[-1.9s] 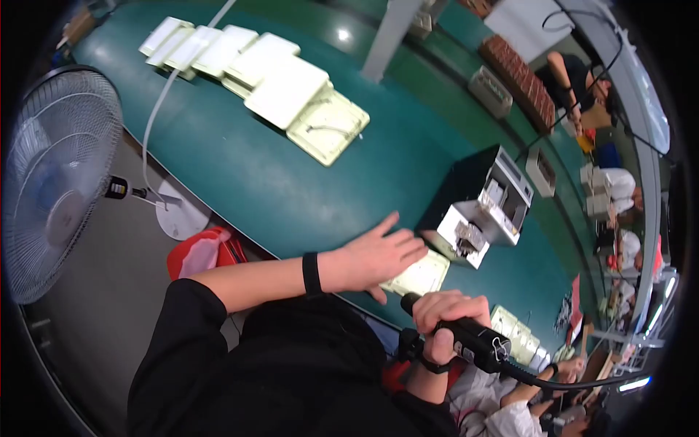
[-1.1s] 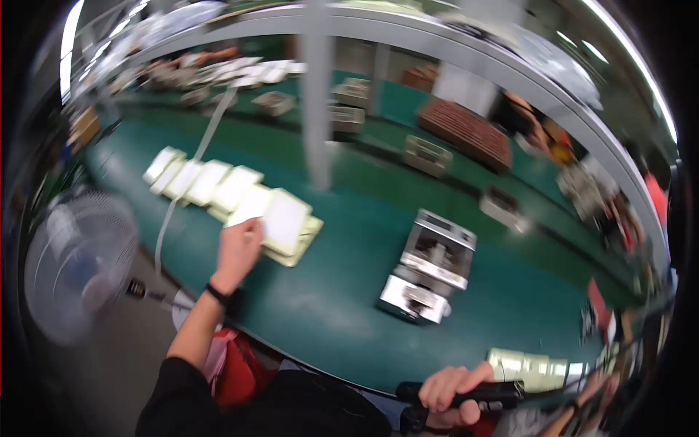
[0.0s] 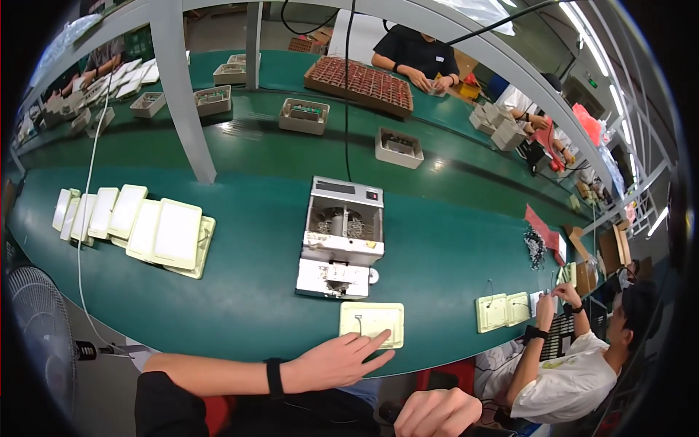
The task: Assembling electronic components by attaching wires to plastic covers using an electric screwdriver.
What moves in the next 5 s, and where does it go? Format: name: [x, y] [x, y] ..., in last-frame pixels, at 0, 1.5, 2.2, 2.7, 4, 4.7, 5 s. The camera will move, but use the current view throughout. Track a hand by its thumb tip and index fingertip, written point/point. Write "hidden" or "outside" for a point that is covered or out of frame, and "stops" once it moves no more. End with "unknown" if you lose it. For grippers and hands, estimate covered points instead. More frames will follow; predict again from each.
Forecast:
black electric screwdriver: [437, 426] hidden [430, 387] [417, 329] [405, 322] [409, 316] [395, 328]
pale green cover with wire: [371, 324] [329, 337] [329, 337] [329, 337] [330, 337] [334, 334] [322, 326]
left hand: [364, 369]/[390, 352] outside/[379, 434] outside [362, 426]/[354, 418] [319, 393]/[334, 358] [313, 375]/[335, 356] [309, 368]/[329, 354]
right hand: outside [495, 395]/[465, 406] [467, 418]/[447, 385] [414, 344]/[424, 298] [397, 326]/[412, 302] [398, 317]/[408, 302] [349, 309]/[372, 297]

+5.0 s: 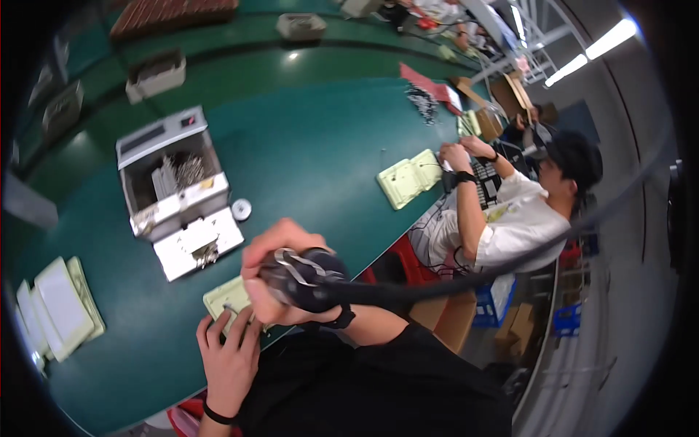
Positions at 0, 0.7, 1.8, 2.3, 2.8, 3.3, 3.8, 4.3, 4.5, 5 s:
black electric screwdriver: [303, 277] [323, 259] [249, 327] [233, 310] [233, 309] [236, 311] [220, 277] [299, 307] [298, 301] [292, 296]
pale green cover with wire: [232, 300] [256, 303] [246, 305] [246, 305] [244, 302] [246, 303] [224, 306] [224, 302] stops
left hand: [255, 340]/[262, 317] [260, 332]/[265, 304] [266, 335]/[263, 317] [267, 336]/[263, 318] [267, 332]/[263, 318] [267, 332]/[265, 317] [243, 336]/[237, 319] [244, 334]/[238, 315] stops
right hand: [238, 281]/[254, 254] [281, 269]/[286, 244] [266, 343]/[245, 286] [218, 314]/[223, 255] [213, 310]/[220, 271] [219, 317]/[223, 278] [190, 270]/[200, 202] [289, 317]/[298, 260] [289, 301]/[293, 267] [285, 306]/[290, 269]

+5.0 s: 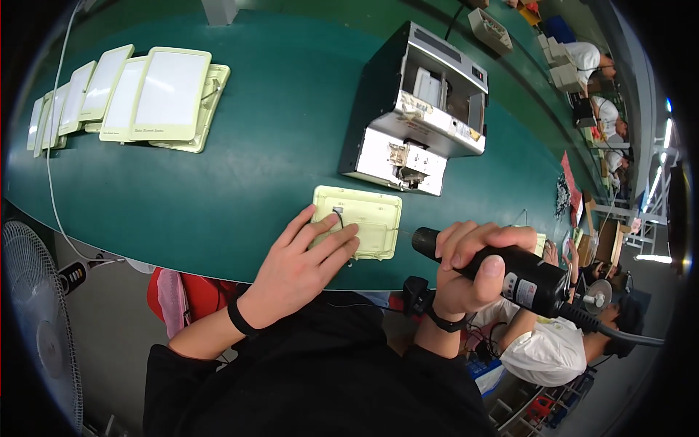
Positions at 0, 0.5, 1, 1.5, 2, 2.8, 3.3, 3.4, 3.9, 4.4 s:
black electric screwdriver: [500, 269] [536, 240] [427, 283] [419, 279] [410, 288] [509, 314] [476, 324] [474, 322] [494, 337] [531, 247]
left hand: [337, 260]/[355, 241] [334, 256]/[327, 178] [337, 259]/[339, 185] [336, 258]/[338, 182] [340, 259]/[340, 191] stops
right hand: [503, 273]/[504, 248] [566, 221]/[561, 177] [411, 292]/[423, 227] [414, 294]/[426, 237] [382, 291]/[406, 243] [533, 329]/[538, 288] [461, 333]/[479, 302] [463, 331]/[479, 302] [498, 368]/[517, 322] [568, 247]/[557, 201]

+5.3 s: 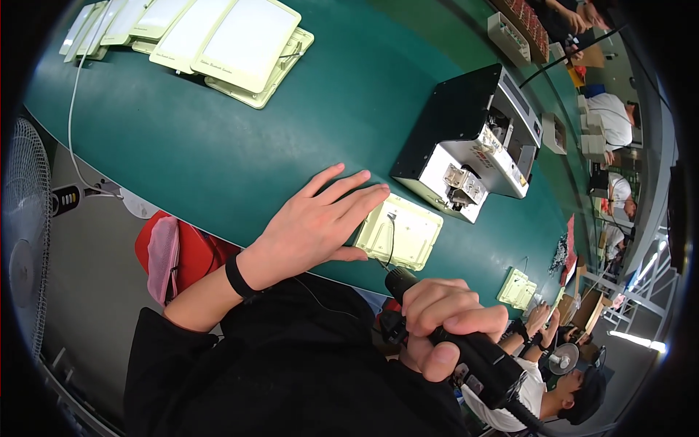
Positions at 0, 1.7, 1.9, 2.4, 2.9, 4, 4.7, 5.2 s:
black electric screwdriver: [459, 340] [464, 318] [460, 309] [380, 210] [391, 227] [389, 221] [506, 333] [573, 317]
pale green cover with wire: [399, 232] [334, 96] stops
pale green cover with wire: [512, 286] [512, 286] [512, 286] [512, 286] [473, 272] [422, 249] [413, 243] [377, 245]
pale green cover with wire: [525, 295] [525, 295] [525, 295] [525, 295] [503, 285] [460, 257] [469, 262] [469, 262]
pale green cover with wire: hidden hidden hidden [563, 315] [563, 315] [520, 283] [505, 264] [505, 264]
left hand: [360, 257]/[383, 192] [219, 76]/[220, 14] [275, 139]/[289, 83] [375, 281]/[368, 256] [378, 278]/[375, 269] [380, 287]/[369, 260] [384, 314]/[416, 278] [348, 278]/[379, 261]
right hand: [435, 355]/[462, 320] [441, 318]/[449, 298] [434, 309]/[446, 290] [502, 262]/[529, 253] [472, 267]/[494, 271] [476, 267]/[490, 260] [490, 323]/[501, 312] [565, 300]/[580, 278]

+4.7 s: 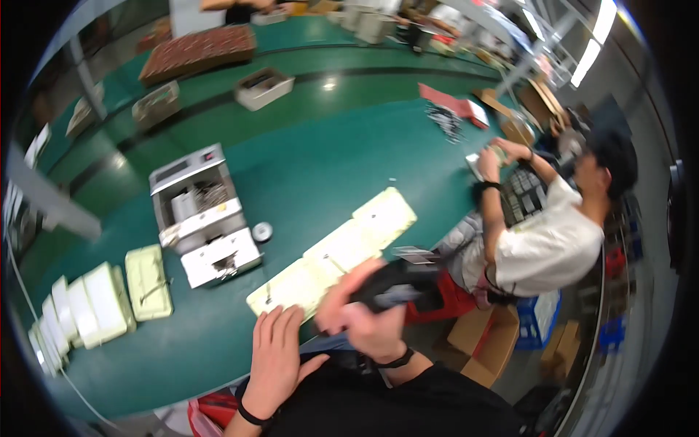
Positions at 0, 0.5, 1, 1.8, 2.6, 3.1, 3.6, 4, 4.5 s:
black electric screwdriver: [384, 293] [250, 292] [216, 324] [226, 325] [251, 291] [228, 250] [284, 303] [285, 297] [288, 295]
pale green cover with wire: [286, 293] [274, 317] [280, 320] [276, 320] [282, 319] stops
left hand: [322, 355]/[306, 315] [278, 354]/[277, 329] [282, 354]/[282, 335] stops
right hand: [342, 310]/[351, 287] [221, 293]/[246, 240] [205, 326]/[216, 285] [208, 324]/[221, 297] [236, 279]/[241, 245] [201, 243]/[223, 202] [261, 298]/[275, 271] [264, 290]/[279, 270] [265, 290]/[283, 266]

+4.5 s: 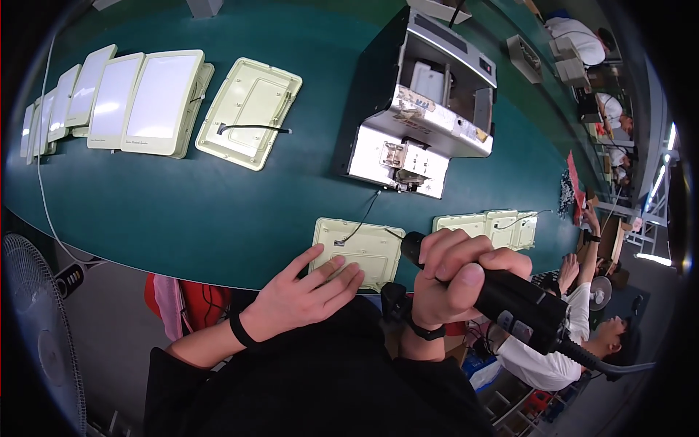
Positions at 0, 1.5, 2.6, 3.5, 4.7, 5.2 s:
black electric screwdriver: [491, 291] [489, 326] [548, 276] [383, 352] [371, 352] [543, 272]
pale green cover with wire: [356, 255] [335, 245] [351, 249] [343, 250] [342, 249] [341, 243]
left hand: [339, 288]/[353, 275] [332, 282]/[339, 264] [327, 289]/[334, 241] [317, 283]/[314, 212] [317, 283]/[317, 220] [315, 280]/[327, 220]
right hand: [471, 268]/[493, 253] [469, 316]/[496, 292] [554, 254]/[564, 236] [343, 367]/[385, 324] [339, 355]/[383, 320] [532, 239]/[549, 220]

